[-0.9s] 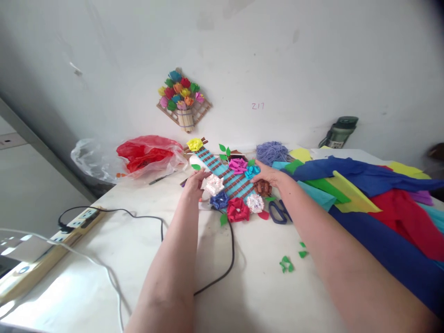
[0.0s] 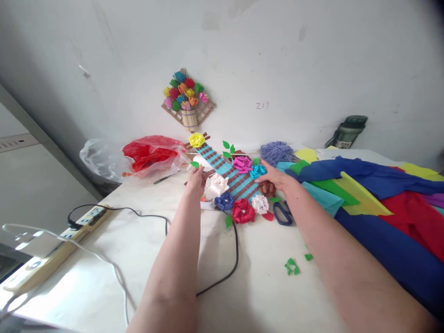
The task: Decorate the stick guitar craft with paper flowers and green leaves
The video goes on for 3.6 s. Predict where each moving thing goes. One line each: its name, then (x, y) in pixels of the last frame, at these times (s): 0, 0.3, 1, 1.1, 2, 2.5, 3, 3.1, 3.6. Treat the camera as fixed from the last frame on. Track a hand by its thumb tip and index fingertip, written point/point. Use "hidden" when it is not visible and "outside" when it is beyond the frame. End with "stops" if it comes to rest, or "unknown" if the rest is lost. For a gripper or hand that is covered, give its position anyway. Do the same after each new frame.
stick guitar craft with paper flowers: (236, 181) (235, 181) (234, 182) (234, 183) (228, 183) (225, 185) (225, 185) (226, 185) (230, 185)
left hand: (203, 164)/(203, 167) (203, 164)/(202, 167) (206, 167)/(203, 169) (206, 168)/(204, 170) (205, 169)/(200, 174) (205, 170)/(200, 174) (194, 172)/(197, 172) (195, 170)/(199, 171) (203, 167)/(207, 167)

